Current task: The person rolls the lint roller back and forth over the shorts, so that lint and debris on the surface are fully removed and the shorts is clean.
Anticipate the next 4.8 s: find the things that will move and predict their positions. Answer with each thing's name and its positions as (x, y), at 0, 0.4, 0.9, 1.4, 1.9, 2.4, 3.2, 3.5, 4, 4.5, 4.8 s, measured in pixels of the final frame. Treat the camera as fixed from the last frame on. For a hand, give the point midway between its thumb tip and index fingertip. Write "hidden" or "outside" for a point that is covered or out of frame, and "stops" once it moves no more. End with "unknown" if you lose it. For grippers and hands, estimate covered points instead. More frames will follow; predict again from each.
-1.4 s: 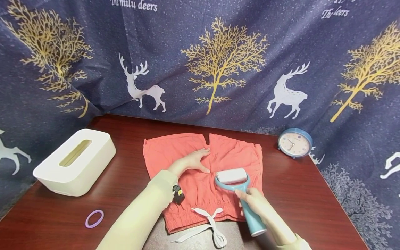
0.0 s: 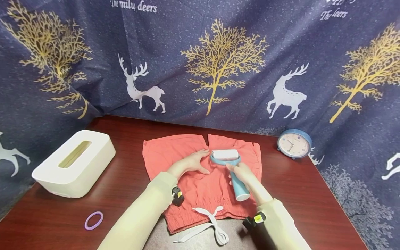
blue lint roller with white roll: (228, 162) (225, 156) (223, 148) (221, 142) (225, 138) (243, 144) (242, 154) (242, 155) (243, 157) (245, 163) (246, 166)
right hand: (228, 167) (225, 159) (222, 152) (220, 146) (225, 142) (243, 148) (240, 156) (240, 158) (242, 160) (245, 168) (245, 173)

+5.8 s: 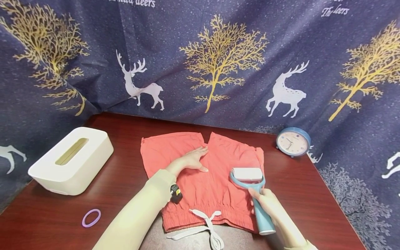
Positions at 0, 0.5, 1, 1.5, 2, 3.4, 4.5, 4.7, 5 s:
blue lint roller with white roll: (251, 185) (255, 197) (257, 203) (256, 200) (254, 195) (250, 171) (246, 153) (245, 150) (244, 148)
right hand: (249, 196) (253, 209) (256, 216) (255, 213) (254, 207) (250, 179) (245, 154) (244, 152) (243, 149)

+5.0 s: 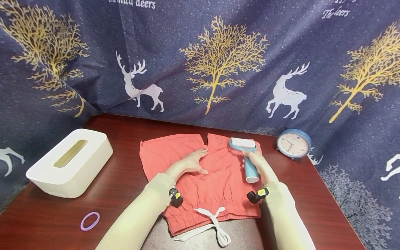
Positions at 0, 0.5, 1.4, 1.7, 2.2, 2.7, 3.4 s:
blue lint roller with white roll: (244, 149) (244, 148) (277, 157) (281, 162) (282, 168) (283, 170) (285, 172)
right hand: (243, 150) (242, 149) (274, 162) (277, 168) (279, 173) (279, 175) (290, 179)

